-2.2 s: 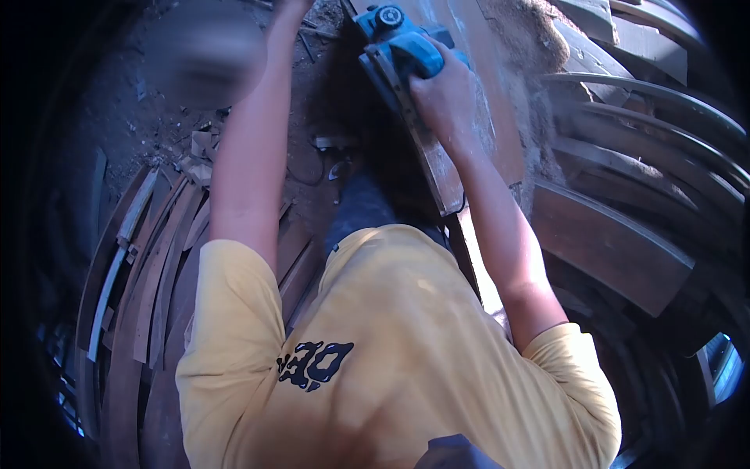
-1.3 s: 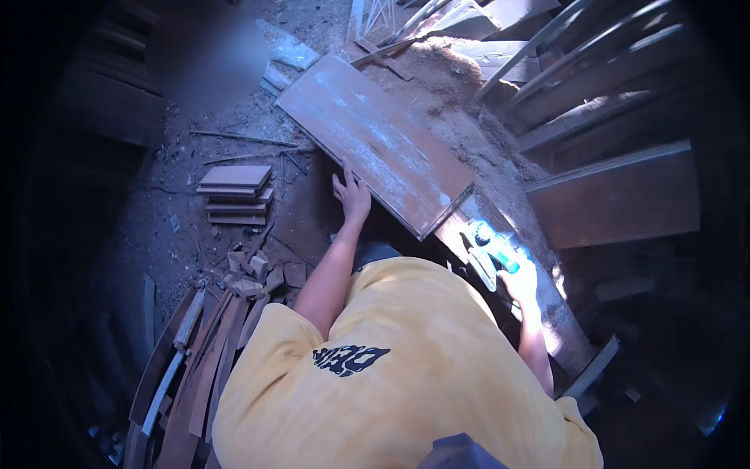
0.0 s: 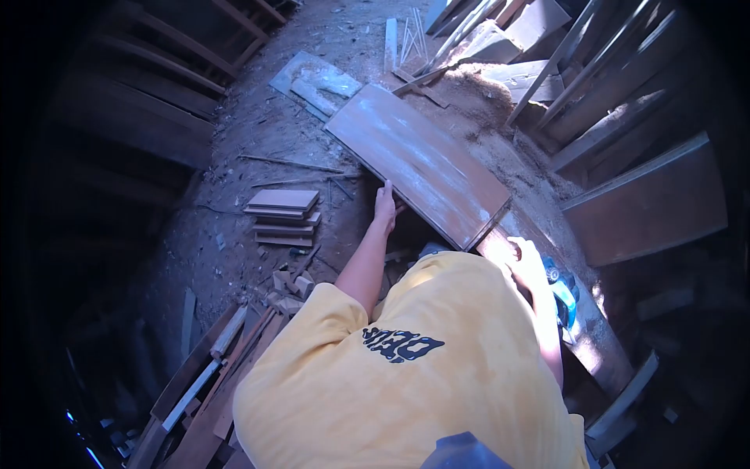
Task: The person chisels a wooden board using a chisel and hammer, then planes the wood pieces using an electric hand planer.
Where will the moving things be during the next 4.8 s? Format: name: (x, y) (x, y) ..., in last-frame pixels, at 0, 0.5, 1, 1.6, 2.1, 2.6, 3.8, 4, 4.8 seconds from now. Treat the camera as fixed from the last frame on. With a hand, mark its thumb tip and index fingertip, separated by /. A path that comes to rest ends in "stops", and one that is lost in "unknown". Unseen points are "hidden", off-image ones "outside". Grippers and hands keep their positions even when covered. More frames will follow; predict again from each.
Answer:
blue electric hand planer: (562, 299) (562, 299) (562, 299) (562, 299) (562, 299) (548, 298) (350, 136) (311, 103) (320, 113)
wide brown wooden board: (418, 164) (412, 156) (406, 158) (370, 139) (382, 152) (392, 158) (367, 125) (372, 133) (387, 138)
left hand: (388, 182)/(395, 185) (402, 158)/(401, 172) (429, 147)/(420, 163) (410, 174)/(378, 147) (463, 193)/(427, 181) (463, 187)/(450, 185) (465, 178)/(422, 166) (468, 185)/(423, 169) (466, 188)/(426, 170)
right hand: (504, 259)/(511, 238) (478, 240)/(479, 208) (495, 238)/(498, 221) (438, 179)/(450, 162) (557, 272)/(578, 255) (555, 299)/(559, 294) (435, 128)/(424, 106) (366, 81)/(362, 72) (359, 81)/(369, 83)

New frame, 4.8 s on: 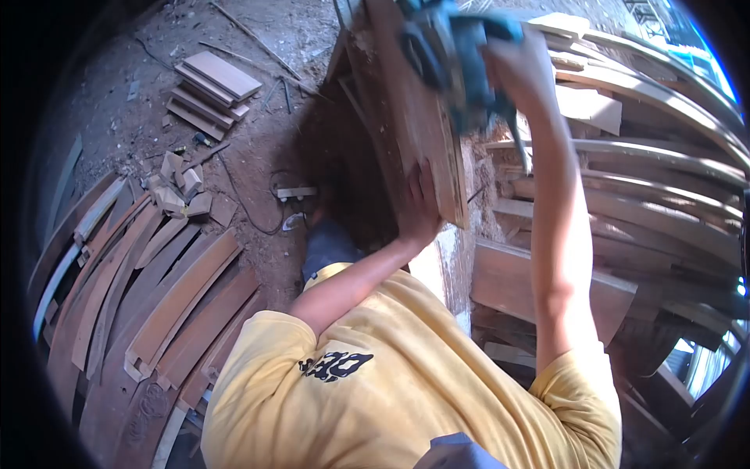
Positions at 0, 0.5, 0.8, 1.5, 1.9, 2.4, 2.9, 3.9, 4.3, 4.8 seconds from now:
blue electric hand planer: (455, 59) (488, 263) (430, 12) (438, 123) (462, 244) outside (448, 123) outside (458, 46) (482, 277)
wide brown wooden board: (416, 106) (413, 92) (416, 101) (414, 98) (417, 101) (421, 89) (416, 100) (419, 77) (426, 112) (427, 110)
right hand: (479, 46)/(484, 57) (502, 238)/(505, 221) (467, 12)/(472, 16) (508, 127)/(507, 125) (510, 248)/(512, 229) outside (512, 125)/(508, 123) outside (475, 10)/(476, 19) (505, 288)/(509, 270)

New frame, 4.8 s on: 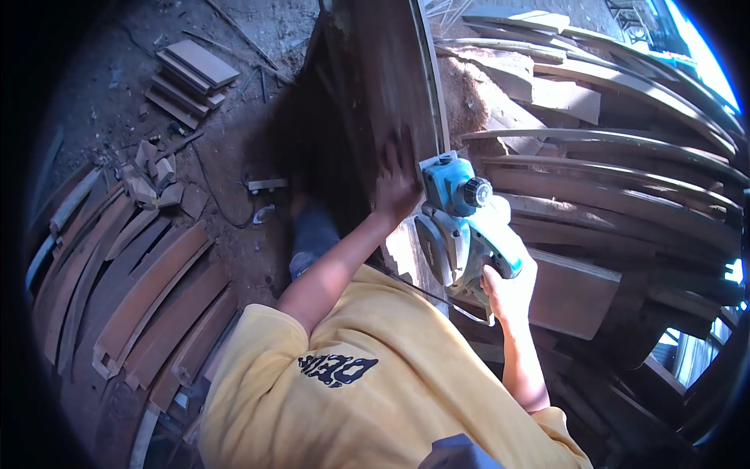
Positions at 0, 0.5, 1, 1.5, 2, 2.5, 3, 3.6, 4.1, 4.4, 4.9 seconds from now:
blue electric hand planer: (464, 225) (449, 46) outside (469, 214) (453, 89) outside (464, 198) (472, 297) (479, 290) (477, 289) (483, 294)
wide brown wooden board: (401, 82) (392, 60) (400, 61) (395, 68) (390, 61) (395, 53) (387, 47) outside outside outside (418, 11)
left hand: (419, 173)/(401, 131) (418, 181)/(402, 133) (415, 184)/(402, 137) (415, 177)/(401, 132) (420, 178)/(400, 131) (417, 182)/(399, 136) (418, 184)/(395, 132) (497, 4)/(458, 11) (484, 37)/(443, 31) (482, 39)/(445, 34) (470, 64)/(434, 57)
right hand: (487, 264)/(491, 244) (478, 48)/(481, 51) outside (497, 237)/(496, 207) (485, 93)/(480, 85) outside (488, 227)/(489, 217) (476, 300)/(476, 300) (485, 293)/(484, 289) (480, 292)/(479, 289) (483, 301)/(491, 287)

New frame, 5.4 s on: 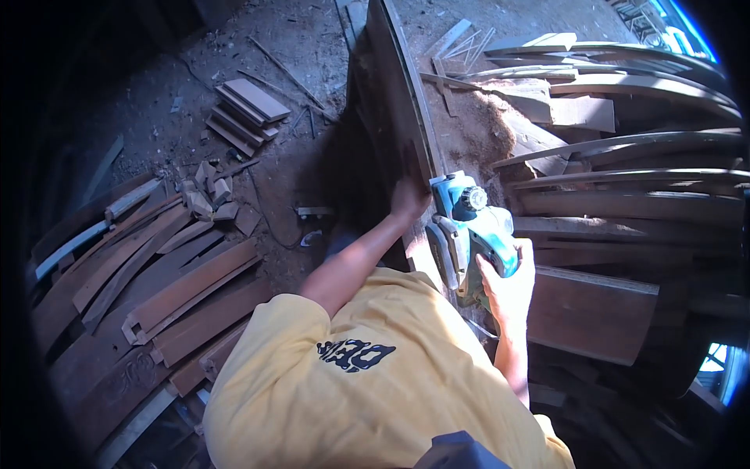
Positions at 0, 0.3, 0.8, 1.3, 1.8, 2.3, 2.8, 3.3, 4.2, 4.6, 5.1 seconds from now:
blue electric hand planer: (469, 234) (454, 181) outside (448, 172) (426, 98) (404, 11) (479, 299) (483, 313) (486, 283) (450, 221) (427, 104)
wide brown wooden board: (401, 106) (396, 85) (403, 94) (404, 95) (393, 81) (403, 99) (401, 92) (403, 34) (403, 74) (401, 94) (394, 75)
left hand: (434, 187)/(422, 189) (435, 190)/(429, 175) (435, 191)/(412, 151) (432, 187)/(412, 151) (433, 184)/(413, 147) (432, 187)/(409, 147) (433, 184)/(411, 143) (441, 65)/(421, 58) (435, 161)/(419, 149) (429, 187)/(426, 184) (432, 182)/(416, 148)
right hand: (482, 261)/(499, 247) (472, 201)/(479, 173) outside (470, 194)/(473, 180) (444, 100)/(444, 87) outside (484, 318)/(491, 305) (483, 319)/(485, 310) (487, 302)/(497, 291) (464, 245)/(484, 218) (449, 107)/(449, 84)

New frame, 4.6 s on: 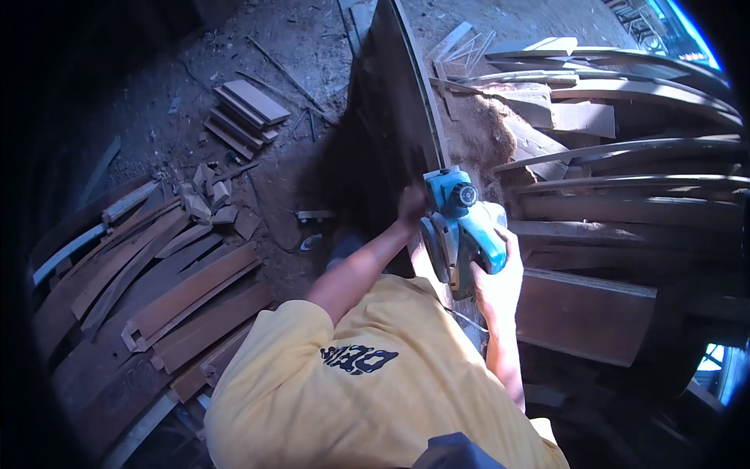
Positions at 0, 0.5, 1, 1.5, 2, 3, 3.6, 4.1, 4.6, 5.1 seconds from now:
blue electric hand planer: (461, 232) (438, 114) (413, 3) (467, 217) (459, 156) (420, 15) (473, 216) (429, 63) outside (509, 258)
wide brown wooden board: (407, 100) (400, 81) (411, 98) (412, 108) (410, 92) (412, 102) (411, 106) (405, 101) (408, 88) (395, 93)
left hand: (434, 194)/(431, 191) (438, 190)/(423, 155) (437, 197)/(417, 155) (438, 197)/(421, 158) (439, 193)/(423, 156) (432, 190)/(418, 154) (440, 188)/(417, 151) (438, 193)/(418, 153) (436, 197)/(418, 156) (429, 204)/(409, 168)
right hand: (474, 256)/(494, 229) (461, 117)/(460, 94) outside (491, 245)/(492, 230) (483, 179)/(484, 151) outside (492, 256)/(500, 235) (449, 60)/(450, 58) outside (515, 264)/(520, 253)

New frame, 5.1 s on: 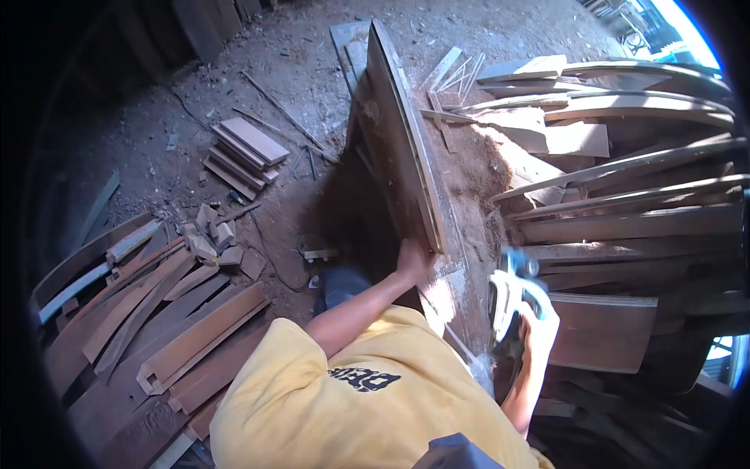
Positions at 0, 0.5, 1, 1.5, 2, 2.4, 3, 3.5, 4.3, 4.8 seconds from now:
blue electric hand planer: (516, 299) (493, 396) (484, 354) (472, 337) (476, 334) (489, 321) (495, 232) (419, 82) (432, 76) (461, 178)
wide brown wooden board: (398, 141) (410, 120) (415, 112) (410, 166) (398, 165) (416, 146) (407, 154) (417, 153) (421, 160) (412, 133)
left hand: (437, 249)/(416, 216) (447, 146)/(430, 134) (445, 150)/(425, 128) (410, 247)/(416, 207) (394, 241)/(408, 218) (437, 244)/(431, 206) (451, 244)/(445, 230) (454, 241)/(428, 208) (447, 246)/(430, 207) (452, 245)/(435, 209)
right hand: (522, 305)/(526, 293) (495, 402)/(497, 401) (477, 362)/(480, 354) (469, 352)/(476, 346) (473, 352)/(477, 346) (494, 335)/(495, 328) (509, 252)/(518, 244) (435, 66)/(442, 70) (433, 41)/(436, 46) (486, 193)/(485, 174)

